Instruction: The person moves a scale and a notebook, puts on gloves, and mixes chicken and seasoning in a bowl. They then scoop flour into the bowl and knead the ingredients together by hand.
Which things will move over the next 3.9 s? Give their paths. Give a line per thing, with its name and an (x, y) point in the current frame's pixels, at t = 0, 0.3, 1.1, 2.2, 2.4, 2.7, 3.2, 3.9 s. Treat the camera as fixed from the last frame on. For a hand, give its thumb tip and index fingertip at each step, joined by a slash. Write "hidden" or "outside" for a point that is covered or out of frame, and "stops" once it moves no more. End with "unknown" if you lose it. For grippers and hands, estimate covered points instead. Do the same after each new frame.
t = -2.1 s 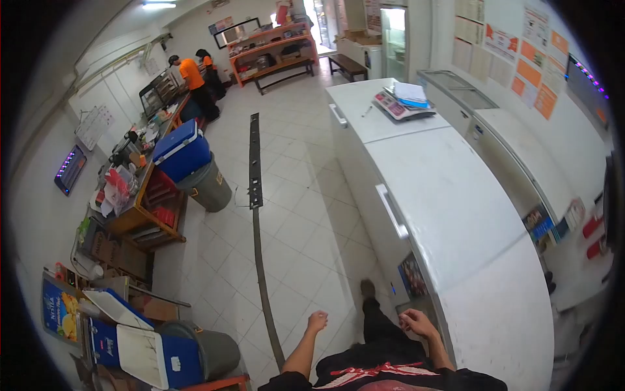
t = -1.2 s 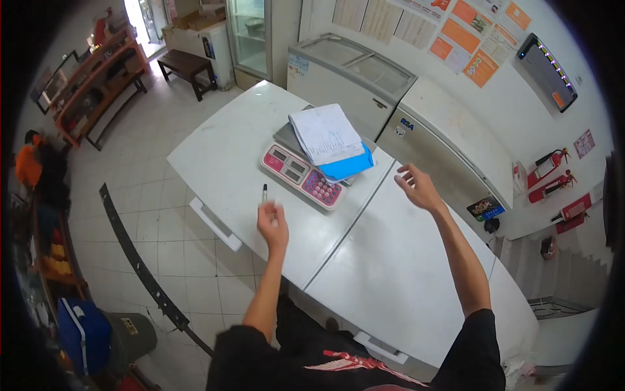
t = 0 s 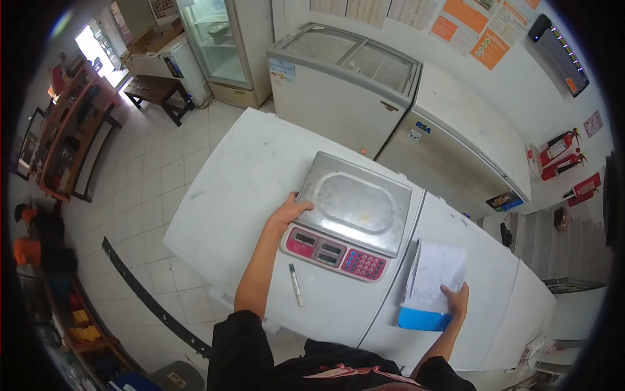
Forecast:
digital scale with pink keypad: (347, 215) (351, 220) (429, 338) outside outside outside outside hidden
notebook with blue cover: (433, 285) (439, 308) hidden hidden hidden hidden hidden hidden
left hand: (314, 206)/(303, 196) (318, 211)/(315, 205) (410, 359)/(409, 325) outside outside outside outside unknown
right hand: (442, 287)/(455, 280) (438, 255)/(440, 249) (456, 373)/(452, 359) outside outside outside outside unknown

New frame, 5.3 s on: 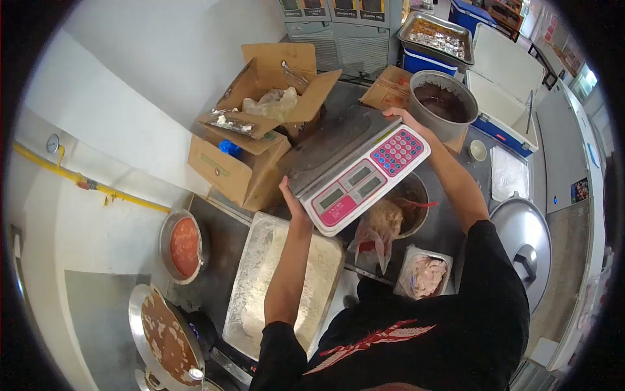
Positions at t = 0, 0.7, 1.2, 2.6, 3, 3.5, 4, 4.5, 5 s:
digital scale with pink keypad: (353, 166) (388, 186) (356, 172) (356, 182) stops
red and clear seasoning bag: (379, 230) (379, 230) (379, 230) (434, 197) (465, 193) (475, 181) (467, 183) (451, 209) (439, 221)
left hand: (284, 177)/(307, 166) (321, 173)/(344, 174) (303, 161)/(313, 167) (321, 178)/(308, 176) (389, 217)/(381, 202) (457, 216)/(460, 194) (454, 200)/(453, 190) (443, 218)/(444, 208) (434, 211)/(432, 212)
right hand: (387, 112)/(387, 120) (427, 138)/(425, 147) (393, 138)/(387, 148) (436, 200)/(444, 185) (473, 190)/(475, 190) (493, 163)/(489, 165) (466, 209)/(476, 183) (455, 221)/(452, 215) (447, 239)/(460, 230)

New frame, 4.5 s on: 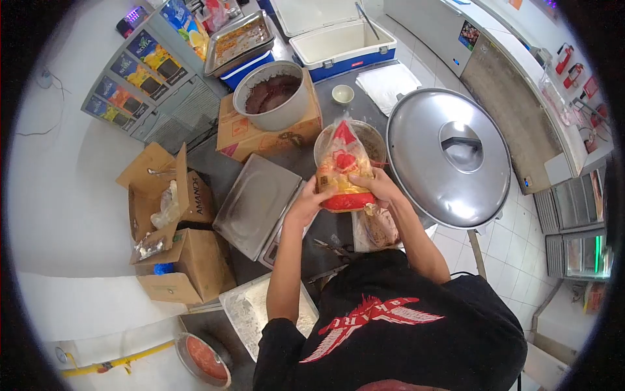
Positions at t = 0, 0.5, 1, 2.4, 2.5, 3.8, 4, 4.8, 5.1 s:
red and clear seasoning bag: (344, 168) (336, 189) (339, 181) (350, 157) (346, 161) (334, 176) (328, 167) (332, 168) (323, 158)
left hand: (336, 185)/(335, 174) (331, 183)/(334, 183) (336, 186)/(328, 173) (338, 161)/(340, 160) (335, 167)/(337, 166) (323, 157)/(322, 156) (316, 148)/(316, 147) (330, 147)/(327, 141) (319, 136)/(318, 132)
right hand: (351, 176)/(349, 172) (356, 198)/(364, 177) (358, 154)/(359, 154) (356, 148)/(355, 141) (354, 152)/(351, 148) (348, 139)/(348, 137) (343, 125)/(341, 124) (336, 136)/(331, 132) (334, 141)/(330, 132)

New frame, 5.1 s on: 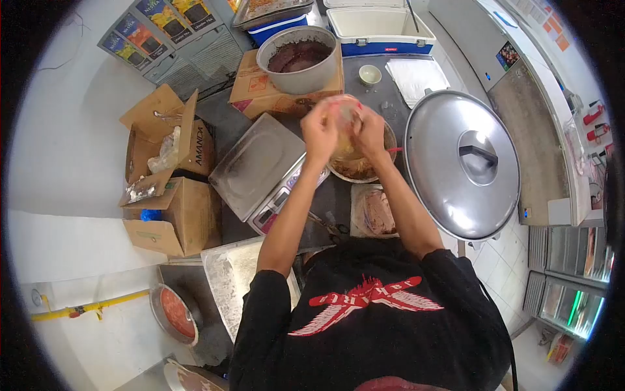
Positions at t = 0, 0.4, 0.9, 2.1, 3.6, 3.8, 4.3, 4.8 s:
red and clear seasoning bag: (344, 129) (347, 127) (329, 107) (319, 289) (309, 309) (307, 311) (315, 312) (315, 312)
left hand: (342, 107)/(340, 103) (340, 123)/(340, 118) (320, 101)/(317, 90) (341, 281)/(311, 277) (317, 307)/(308, 308) (318, 305)/(310, 305) (364, 312)/(362, 311) (385, 315)/(382, 318)
right hand: (354, 117)/(351, 107) (354, 115)/(347, 101) (340, 96)/(334, 95) (344, 250)/(320, 260) (400, 305)/(397, 300) (402, 299)/(400, 295) (397, 292)/(395, 292) (464, 276)/(461, 275)

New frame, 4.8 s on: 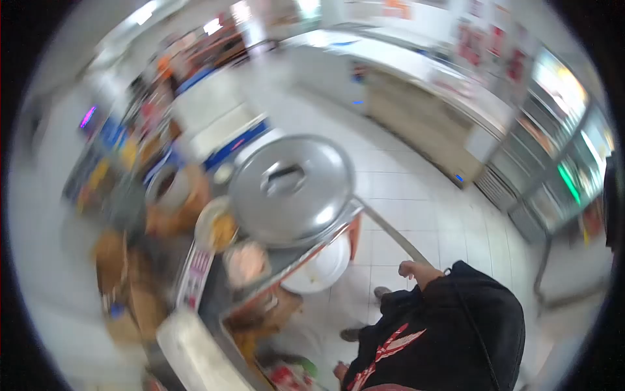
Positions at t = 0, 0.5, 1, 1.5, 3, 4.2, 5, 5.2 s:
clear plastic glove: hidden hidden hidden hidden (467, 61) (453, 54) (448, 52) (446, 54)
left hand: (340, 349)/(343, 353) (376, 250)/(372, 253) (501, 116)/(507, 119) (482, 79)/(486, 79) (450, 64)/(447, 63) (441, 52)/(441, 53) (450, 58)/(448, 57) (446, 59)/(444, 59)
right hand: (403, 273)/(401, 275) (438, 221)/(437, 224) (438, 165)/(438, 168) (475, 76)/(475, 78) (471, 60)/(471, 60) (462, 51)/(457, 53) (453, 55)/(452, 54) (453, 59)/(452, 58)

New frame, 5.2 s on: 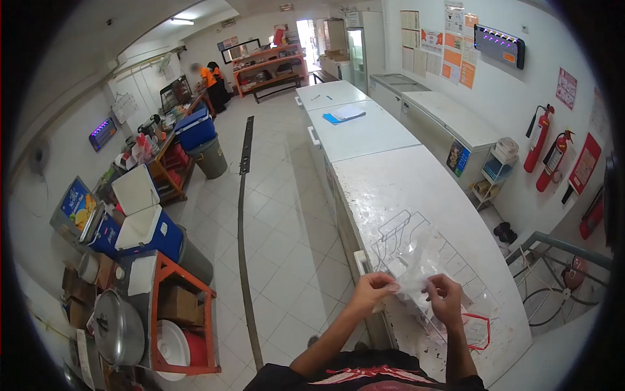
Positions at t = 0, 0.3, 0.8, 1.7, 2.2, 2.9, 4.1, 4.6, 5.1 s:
clear plastic glove: (418, 264) (425, 271) (435, 284) (450, 296) (466, 295) (465, 299) (357, 346) outside outside
clear plastic glove: hidden hidden hidden hidden (436, 283) (434, 276) (308, 353) outside outside
left hand: (396, 287)/(397, 282) (410, 288)/(410, 283) (425, 318)/(425, 315) (433, 339)/(437, 338) (412, 322)/(416, 311) (430, 276)/(429, 265) (301, 361)/(301, 360) outside outside
right hand: (425, 289)/(426, 283) (430, 299)/(430, 294) (436, 288)/(435, 277) (472, 282)/(452, 253) (447, 285)/(455, 290) (443, 294)/(451, 284) (328, 358)/(332, 353) outside outside

